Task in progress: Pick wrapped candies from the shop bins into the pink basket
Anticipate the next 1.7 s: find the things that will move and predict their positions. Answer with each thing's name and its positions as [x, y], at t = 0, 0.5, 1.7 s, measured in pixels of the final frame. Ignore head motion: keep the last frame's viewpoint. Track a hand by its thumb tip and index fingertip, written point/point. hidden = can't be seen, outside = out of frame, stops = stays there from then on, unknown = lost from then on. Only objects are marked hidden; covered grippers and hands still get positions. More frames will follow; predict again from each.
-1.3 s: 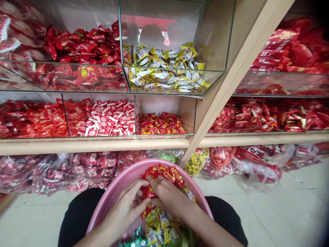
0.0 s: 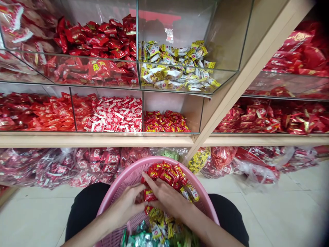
left hand: [148, 202]/[155, 191] [148, 199]/[158, 187] [153, 197]/[151, 191]
right hand: [151, 204]/[143, 173] [150, 202]/[144, 173] [170, 179]/[164, 164]

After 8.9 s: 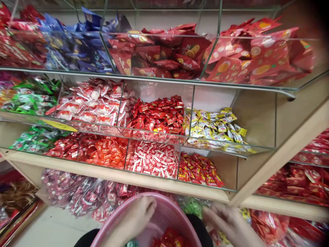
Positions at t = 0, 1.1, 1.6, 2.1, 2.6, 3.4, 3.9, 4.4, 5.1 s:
pink plastic basket: [148, 237] outside outside outside [150, 241] [150, 245] outside outside [150, 245]
red and white wrapped candy: hidden [149, 202] [149, 229] [153, 230] [156, 231] stops
red and white wrapped candy: hidden hidden hidden hidden hidden [141, 188] [144, 228] stops
left hand: [154, 204]/[155, 213] [137, 190]/[134, 198] stops
right hand: [196, 204]/[203, 217] [154, 203]/[151, 199] [154, 231]/[149, 225] [157, 229]/[153, 225] [152, 165]/[150, 164] [144, 189]/[140, 186] [148, 230]/[146, 228] [148, 226]/[146, 223] [142, 191]/[140, 193]

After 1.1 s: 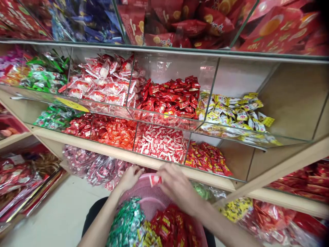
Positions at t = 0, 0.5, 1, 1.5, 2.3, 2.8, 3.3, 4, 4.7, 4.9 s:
pink plastic basket: [157, 223] [154, 224] [154, 222] [154, 211] [155, 214] [155, 220] [155, 219] [155, 214] [154, 212] [156, 216]
red and white wrapped candy: [155, 180] [154, 201] [157, 203] [160, 204] stops
red and white wrapped candy: hidden hidden hidden hidden [148, 167] [149, 200] stops
right hand: [160, 182]/[157, 178] [158, 204]/[154, 198] [160, 203]/[157, 199] [160, 148]/[158, 147] [151, 168]/[147, 166] [153, 202]/[151, 200] [153, 199]/[151, 197] [149, 170]/[147, 172] [156, 145]/[154, 144] [152, 153]/[152, 149]

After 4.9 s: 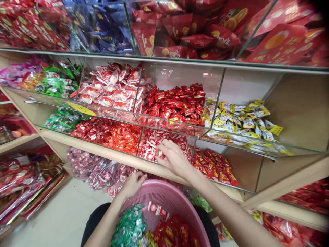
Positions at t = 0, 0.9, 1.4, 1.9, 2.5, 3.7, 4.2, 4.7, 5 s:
pink plastic basket: [158, 226] [158, 231] [158, 232] [158, 233] stops
red and white wrapped candy: [158, 154] [147, 207] [142, 204] hidden hidden hidden [145, 211] stops
right hand: [157, 159]/[156, 155] [151, 205]/[150, 205] [145, 207]/[143, 207] [137, 205]/[140, 210] [140, 201]/[140, 208] [142, 225]/[140, 227] [153, 213]/[155, 207] [153, 207]/[156, 201] [157, 205]/[158, 201]

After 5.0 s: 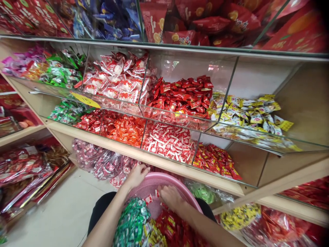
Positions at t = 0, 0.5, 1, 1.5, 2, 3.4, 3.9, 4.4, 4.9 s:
red and white wrapped candy: hidden hidden hidden hidden hidden [166, 142] [160, 161] [157, 199] [157, 202]
right hand: [159, 195]/[160, 191] [161, 204]/[159, 192] [159, 201]/[159, 192] [175, 143]/[172, 140] [173, 145]/[171, 135] [168, 146]/[164, 149] [162, 167]/[161, 163] [160, 210]/[160, 204] [160, 210]/[157, 197]

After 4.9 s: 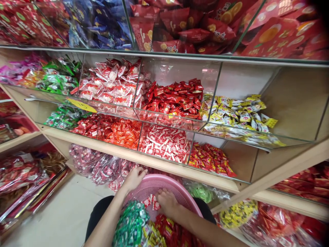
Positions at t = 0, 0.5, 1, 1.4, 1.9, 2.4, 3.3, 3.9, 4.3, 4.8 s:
red and white wrapped candy: hidden hidden hidden hidden [171, 145] [153, 186] [150, 213] [154, 215] stops
right hand: [159, 212]/[156, 199] [161, 206]/[159, 203] [165, 160]/[165, 162] [174, 146]/[169, 144] [172, 147]/[169, 143] [155, 190]/[154, 183] [154, 223]/[152, 211] [153, 209]/[153, 200] [167, 151]/[169, 153] [171, 150]/[170, 153]

